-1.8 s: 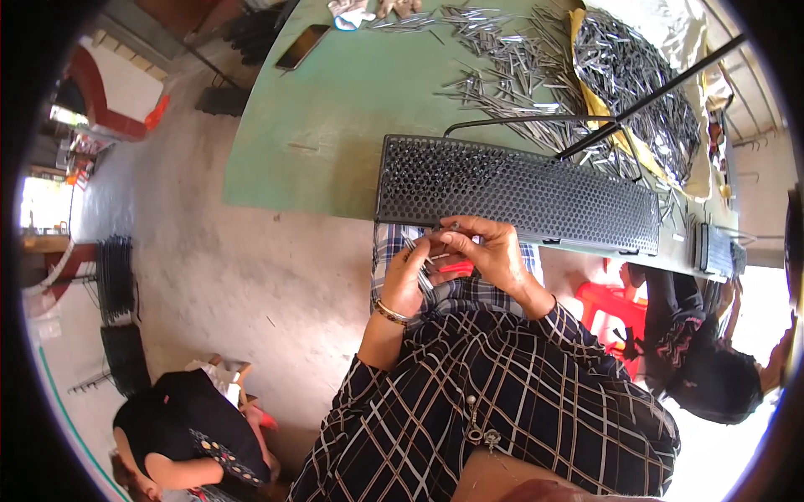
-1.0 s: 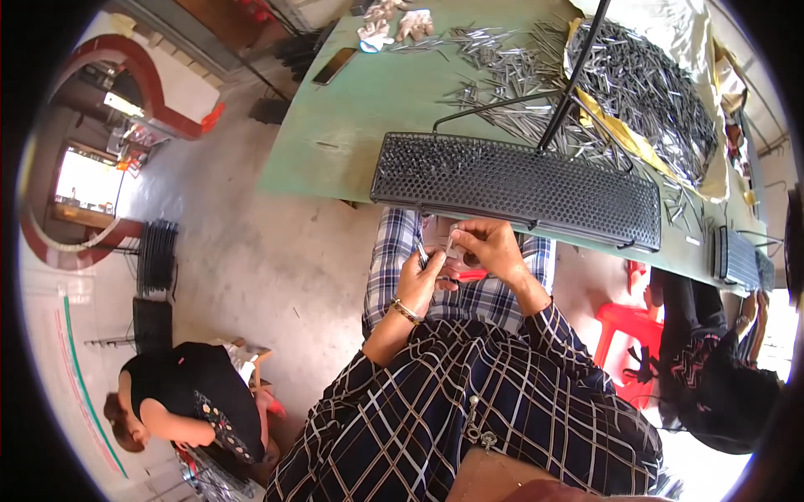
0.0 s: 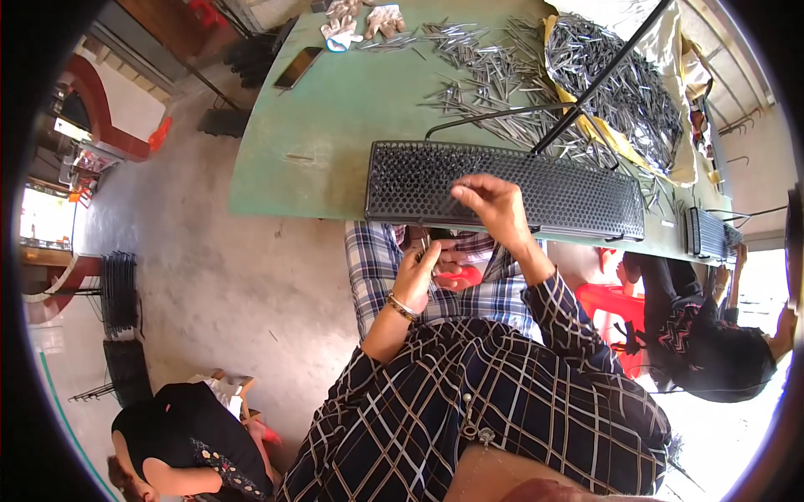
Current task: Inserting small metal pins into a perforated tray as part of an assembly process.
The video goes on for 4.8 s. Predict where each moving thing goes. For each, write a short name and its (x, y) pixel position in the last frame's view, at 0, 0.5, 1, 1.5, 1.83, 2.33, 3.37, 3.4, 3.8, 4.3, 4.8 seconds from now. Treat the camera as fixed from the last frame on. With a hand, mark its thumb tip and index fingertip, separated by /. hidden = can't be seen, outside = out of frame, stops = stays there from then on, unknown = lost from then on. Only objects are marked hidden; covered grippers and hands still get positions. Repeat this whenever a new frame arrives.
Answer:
small bundle of metal pins: (427, 251) (440, 260) (442, 261) (442, 257) (442, 266) (440, 260) (435, 265) (436, 265) (444, 271) (446, 317) (419, 271)
thin metal pin: (454, 205) (446, 173) hidden hidden hidden hidden hidden hidden hidden hidden hidden
thin metal pin: hidden hidden hidden hidden (452, 231) (431, 169) hidden hidden hidden hidden hidden
left hand: (436, 242)/(452, 243) (450, 240)/(466, 244) (450, 246)/(470, 249) (450, 237)/(471, 243) (453, 238)/(472, 241) (448, 247)/(466, 241) (448, 244)/(464, 245) (449, 243)/(465, 244) (453, 250)/(470, 243) (459, 324)/(471, 318) (431, 257)/(448, 253)
right hand: (457, 194)/(459, 187) (447, 172)/(449, 164) (441, 186)/(442, 177) (446, 198)/(450, 192) (448, 216)/(446, 218) (435, 174)/(438, 164) (439, 236)/(438, 229) (441, 231)/(439, 226) (448, 175)/(447, 164) (438, 190)/(436, 177) (424, 244)/(423, 241)

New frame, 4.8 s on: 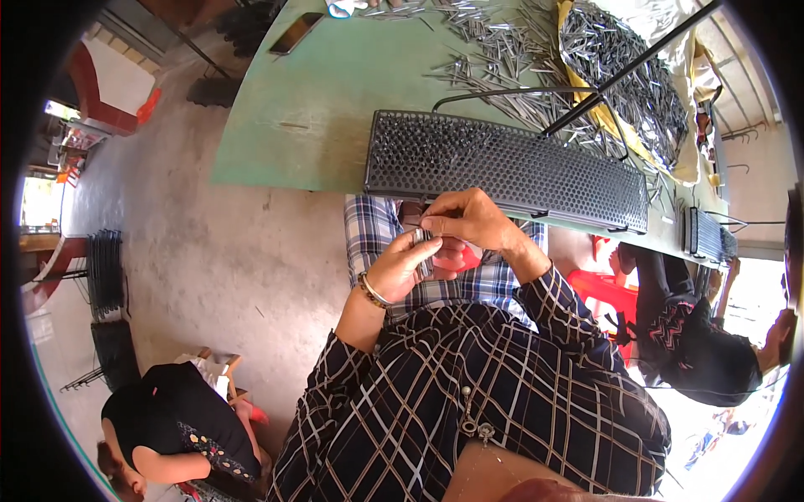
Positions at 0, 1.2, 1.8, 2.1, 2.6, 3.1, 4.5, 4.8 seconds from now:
small bundle of metal pins: (421, 251) (401, 242) (401, 239) (403, 245) (404, 248) (409, 248) stops
thin metal pin: hidden hidden (416, 187) (398, 147) (397, 147) hidden hidden hidden
left hand: (435, 237)/(452, 233) (409, 234)/(429, 218) (409, 222)/(431, 214) (412, 228)/(432, 220) (414, 232)/(435, 224) (418, 233)/(439, 225) stops
right hand: (428, 223)/(426, 220) (389, 168)/(389, 155) (411, 168)/(413, 163) (404, 147)/(407, 140) (404, 148)/(407, 140) (398, 163)/(399, 154) (403, 162)/(405, 155) (407, 217)/(407, 208)

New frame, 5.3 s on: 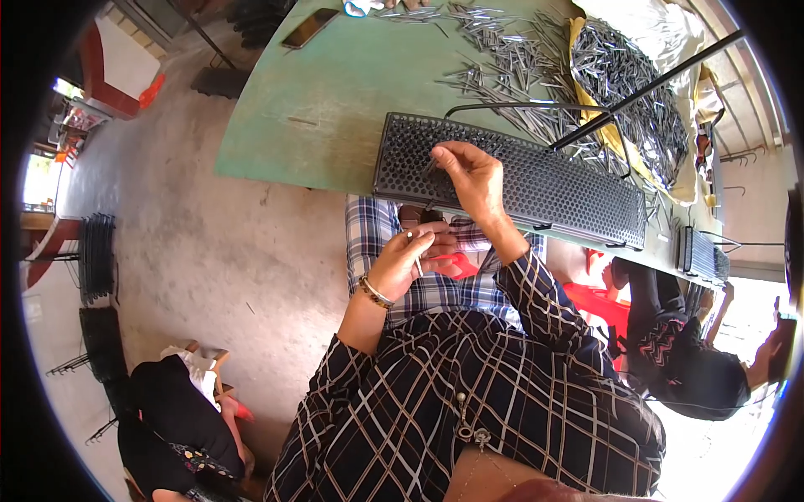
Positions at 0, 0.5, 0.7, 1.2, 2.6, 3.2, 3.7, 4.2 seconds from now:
small bundle of metal pins: (416, 256) (414, 261) (410, 264) (391, 261) hidden hidden hidden hidden
left hand: (428, 232)/(445, 225) (428, 241)/(445, 233) (424, 242)/(441, 235) (402, 236)/(414, 228) (583, 83)/(582, 85) (575, 97)/(576, 100) (573, 91)/(574, 96) (575, 83)/(579, 88)
right hand: (441, 153)/(440, 149) (433, 164)/(437, 156) (429, 172)/(432, 162) (440, 176)/(443, 163) (609, 123)/(620, 139) (602, 117)/(611, 129) (599, 114)/(609, 123) (613, 117)/(621, 128)

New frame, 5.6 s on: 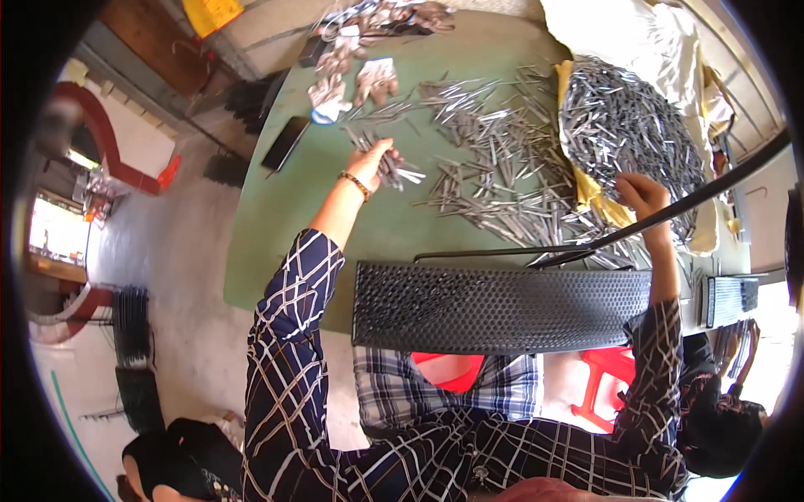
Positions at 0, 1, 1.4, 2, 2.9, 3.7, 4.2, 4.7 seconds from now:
large bundle of metal pins: (383, 159) (314, 198) outside (415, 448) (375, 451) (374, 449) (380, 441) (376, 439)
left hand: (390, 139)/(388, 145) (349, 154)/(350, 157) (399, 238)/(407, 237) (463, 378)/(465, 374) (418, 380)/(429, 371) (421, 387)/(430, 369) (426, 376)/(434, 358) (421, 377)/(428, 360)
right hand: (622, 184)/(619, 177) (650, 273)/(650, 261) (431, 308)/(435, 268) (447, 347)/(446, 334) (405, 317)/(407, 308) (410, 334)/(414, 320) (432, 308)/(436, 301) (428, 320)/(434, 307)

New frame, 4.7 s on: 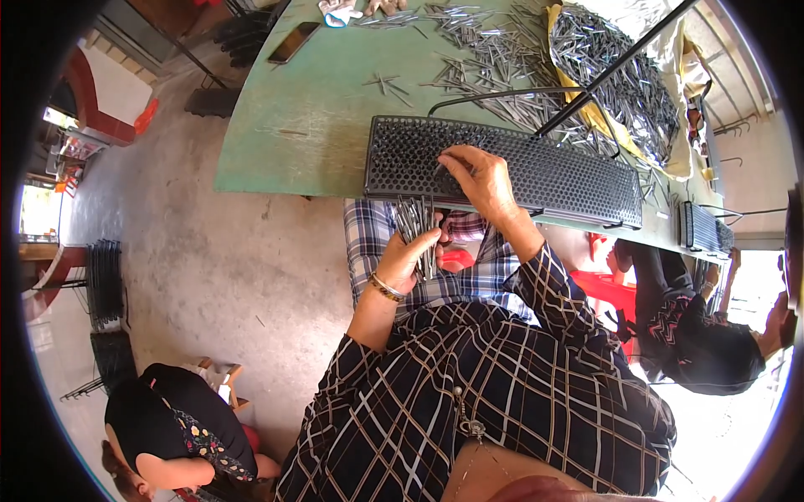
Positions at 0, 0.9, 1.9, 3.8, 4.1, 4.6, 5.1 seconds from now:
large bundle of metal pins: (420, 235) (412, 232) (420, 236) (412, 234) (411, 234) (408, 236) (391, 235)
left hand: (435, 232)/(439, 220) (427, 221)/(432, 210) (440, 235)/(437, 222) (430, 230)/(432, 222) (430, 233)/(432, 223) (427, 233)/(430, 227) (409, 231)/(413, 225)
right hand: (446, 163)/(450, 154) (452, 163)/(451, 162) (442, 224)/(441, 232) (441, 170)/(444, 161) (442, 171)/(446, 164) (441, 178)/(447, 163) (407, 166)/(407, 157)

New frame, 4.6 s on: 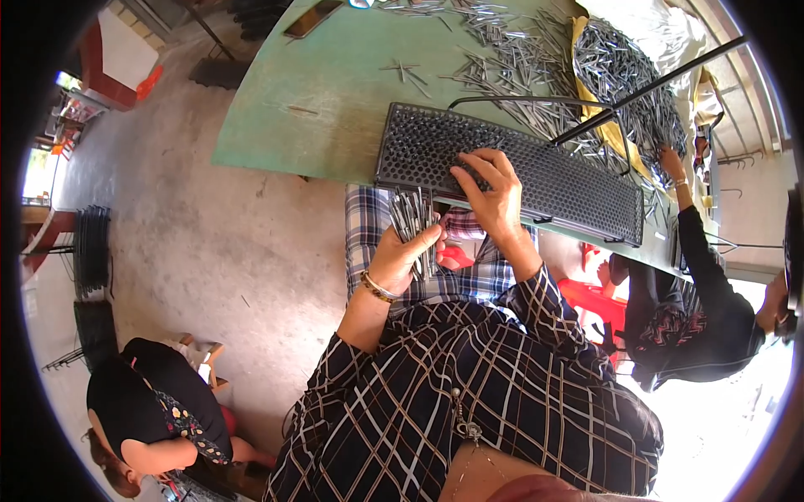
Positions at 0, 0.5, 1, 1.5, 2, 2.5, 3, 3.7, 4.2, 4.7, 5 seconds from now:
large bundle of metal pins: (416, 230) (398, 227) (389, 229) stops
thin metal pin: hidden hidden hidden hidden hidden (407, 177) (410, 157) (398, 155) (407, 136) hidden hidden
left hand: (436, 229)/(438, 223) (417, 225)/(421, 219) (406, 225)/(410, 219) (409, 226)/(412, 218) (413, 225)/(415, 216) (412, 220)/(414, 211) (407, 219)/(405, 202) unknown
right hand: (456, 174)/(464, 159) (423, 158)/(423, 148) (393, 151)/(396, 138) (393, 162)/(394, 150) (397, 189)/(399, 188) (409, 172)/(411, 170) (420, 146)/(426, 138) (402, 162)/(404, 149) (410, 148)/(412, 127) (406, 161)/(407, 148) (407, 173)/(409, 160)

